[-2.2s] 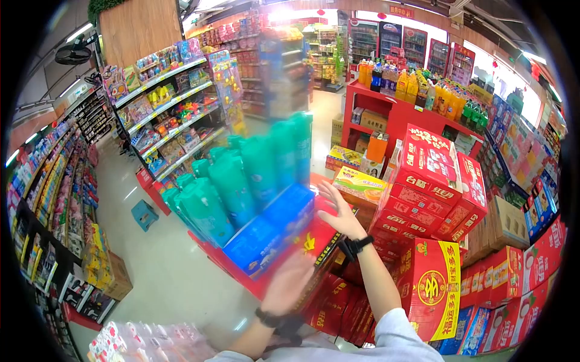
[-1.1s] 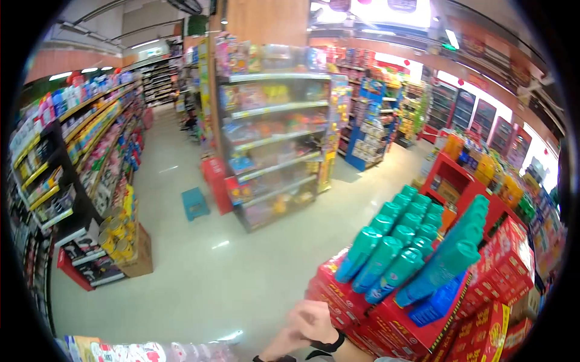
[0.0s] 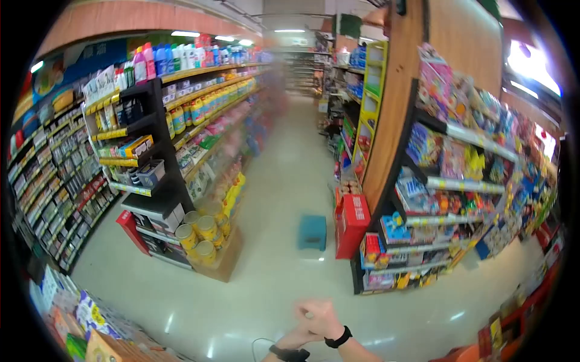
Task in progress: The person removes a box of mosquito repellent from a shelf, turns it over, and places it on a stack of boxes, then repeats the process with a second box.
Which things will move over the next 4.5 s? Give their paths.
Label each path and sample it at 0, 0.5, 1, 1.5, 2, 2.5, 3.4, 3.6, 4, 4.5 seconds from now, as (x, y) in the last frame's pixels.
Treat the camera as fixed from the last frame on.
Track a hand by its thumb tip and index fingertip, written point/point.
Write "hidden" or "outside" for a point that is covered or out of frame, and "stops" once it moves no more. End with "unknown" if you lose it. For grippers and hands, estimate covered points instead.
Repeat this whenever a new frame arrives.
left hand: (325, 339)/(327, 321) (297, 259)/(301, 252) (293, 195)/(296, 192) (259, 161)/(260, 164) (250, 147)/(251, 151) (265, 127)/(266, 131) (298, 112)/(299, 115) (300, 112)/(301, 114) (305, 110)/(306, 113) (325, 104)/(326, 107)
right hand: (297, 311)/(298, 308) (273, 224)/(273, 221) (282, 171)/(282, 170) (279, 155)/(279, 156) (275, 134)/(276, 135) (291, 122)/(292, 123) (316, 109)/(317, 110) (319, 107)/(320, 108) (332, 103)/(334, 103) (351, 89)/(354, 85)

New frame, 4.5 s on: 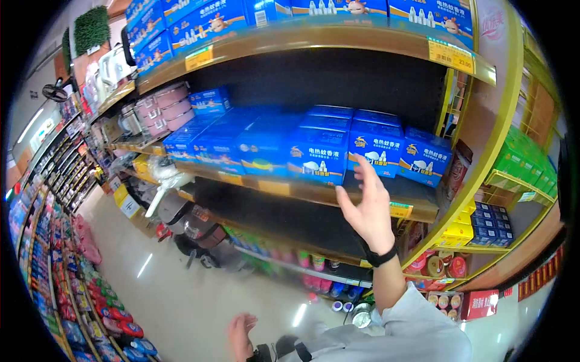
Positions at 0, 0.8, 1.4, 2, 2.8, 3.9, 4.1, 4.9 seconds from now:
blue mosquito repellent box: (319, 152) (334, 151) (335, 298) outside hidden hidden hidden hidden
left hand: (240, 320)/(247, 315) (269, 240)/(275, 244) (296, 275)/(308, 283) outside unknown
right hand: (342, 190)/(358, 157) (330, 174)/(348, 147) (317, 309)/(340, 303) outside unknown

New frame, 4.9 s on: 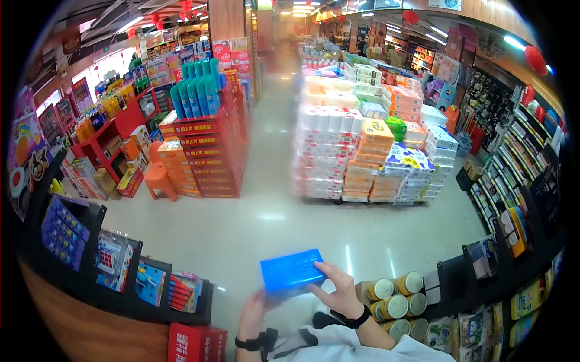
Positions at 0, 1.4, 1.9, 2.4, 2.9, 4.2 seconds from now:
blue mosquito repellent box: (293, 272) (267, 124) (250, 108) (254, 90) (261, 83) (231, 70)
left hand: (264, 290)/(275, 288) (251, 134)/(256, 139) (238, 116)/(242, 120) (246, 98)/(247, 102) (253, 87)/(254, 91) (235, 75)/(234, 77)
right hand: (311, 286)/(317, 263) (273, 125)/(277, 117) (258, 108)/(261, 101) (260, 88)/(262, 84) (267, 82)/(269, 78) (235, 67)/(232, 66)

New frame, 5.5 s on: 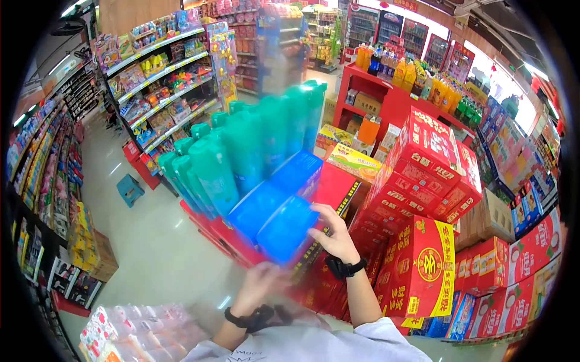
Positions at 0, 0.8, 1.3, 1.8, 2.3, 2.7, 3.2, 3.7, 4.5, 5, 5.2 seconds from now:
left hand: (277, 266)/(281, 270) (254, 278)/(258, 281) (134, 259)/(141, 262) (104, 263)/(110, 264) (89, 215)/(93, 215) (83, 203)/(86, 203) (63, 203)/(65, 202) (63, 190)/(65, 190) (62, 162)/(63, 162) (63, 146)/(64, 146) (66, 139)/(67, 140)
right hand: (311, 232)/(312, 208) (320, 280)/(321, 275) (123, 259)/(121, 258) (107, 231)/(107, 232) (108, 175)/(108, 176) (104, 171)/(105, 171) (75, 170)/(75, 171) (78, 160)/(78, 160) (73, 143)/(73, 144) (70, 134)/(70, 134) (74, 129)/(74, 130)

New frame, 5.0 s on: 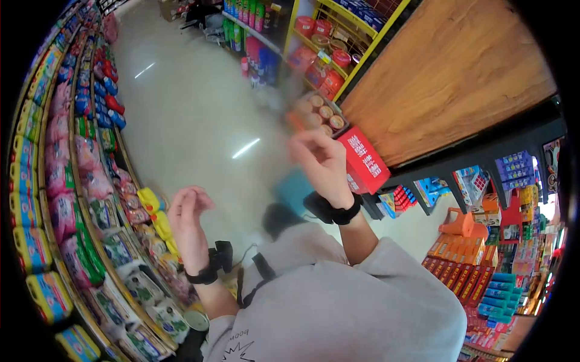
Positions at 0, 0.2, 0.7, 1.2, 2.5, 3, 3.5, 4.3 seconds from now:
left hand: (189, 190)/(200, 190) (179, 121)/(187, 123) (179, 19)/(185, 21) outside outside outside outside outside/(202, 4)
right hand: (294, 144)/(291, 144) (274, 89)/(272, 90) (254, 4)/(253, 4) outside outside outside outside (176, 2)/outside

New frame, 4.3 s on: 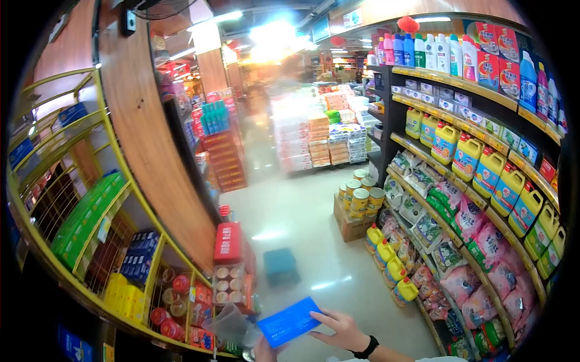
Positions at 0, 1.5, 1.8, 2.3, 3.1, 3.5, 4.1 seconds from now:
blue mosquito repellent box: (289, 323) (317, 167) (317, 153) (312, 139) (287, 129) (282, 121) (272, 118)
left hand: (267, 337)/(274, 329) (303, 172)/(310, 177) (305, 161)/(308, 165) (303, 143)/(306, 147) (282, 135)/(282, 138) (277, 125)/(278, 128) (266, 122)/(267, 125)
right hand: (310, 332)/(311, 312) (326, 171)/(327, 161) (325, 154)/(325, 144) (318, 142)/(319, 134) (292, 127)/(292, 122) (287, 120)/(286, 116) (274, 116)/(275, 112)

